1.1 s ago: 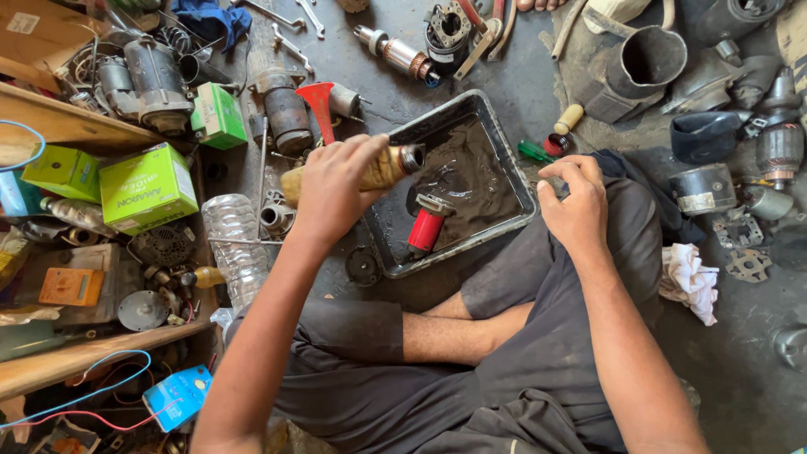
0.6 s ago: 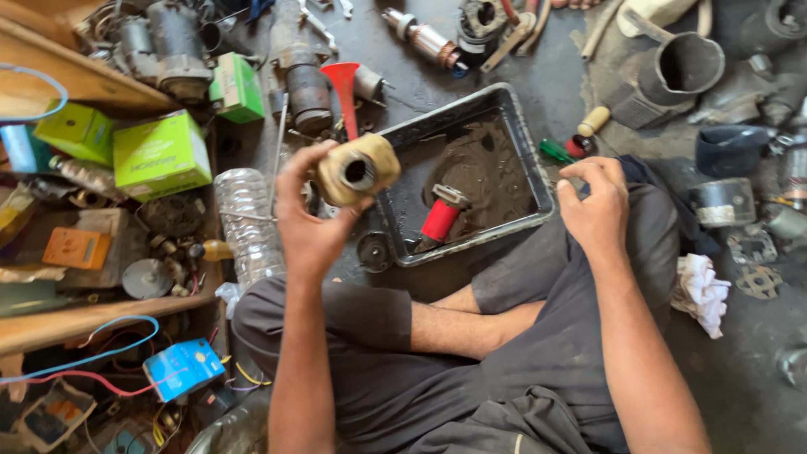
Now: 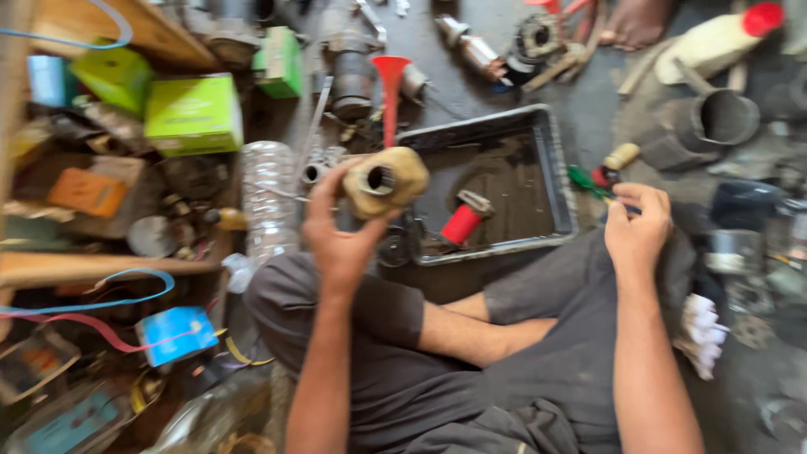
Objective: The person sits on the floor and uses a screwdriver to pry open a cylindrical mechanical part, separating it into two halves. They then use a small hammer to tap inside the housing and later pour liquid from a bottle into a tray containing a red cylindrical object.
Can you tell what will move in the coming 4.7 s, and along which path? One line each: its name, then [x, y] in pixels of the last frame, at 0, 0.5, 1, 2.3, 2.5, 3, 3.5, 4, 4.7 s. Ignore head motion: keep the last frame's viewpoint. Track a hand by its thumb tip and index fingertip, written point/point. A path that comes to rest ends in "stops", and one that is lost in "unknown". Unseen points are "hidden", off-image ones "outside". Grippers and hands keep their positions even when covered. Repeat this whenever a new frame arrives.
dirty yellowish plastic bottle: [383, 182] [341, 205] [348, 207] [331, 221] [347, 221] [360, 218] [363, 217] [351, 219] [352, 211]
red bottle cap: [605, 177] [597, 181] [548, 175] [388, 206] [380, 212] [383, 208] [387, 208] [391, 208] [369, 193]
left hand: [395, 211]/[350, 167] [359, 218]/[309, 189] [374, 222]/[329, 186] [369, 235]/[348, 191] [371, 237]/[354, 191] [378, 234]/[360, 190] [371, 234]/[361, 191] [365, 236]/[361, 192] [365, 215]/[344, 187]
right hand: [614, 196]/[618, 189] [594, 171]/[587, 160] [528, 187]/[547, 152] [386, 223]/[393, 198] [397, 219]/[371, 200] [374, 227]/[384, 198] [371, 220]/[391, 198] [378, 212]/[399, 201] [358, 203]/[372, 182]

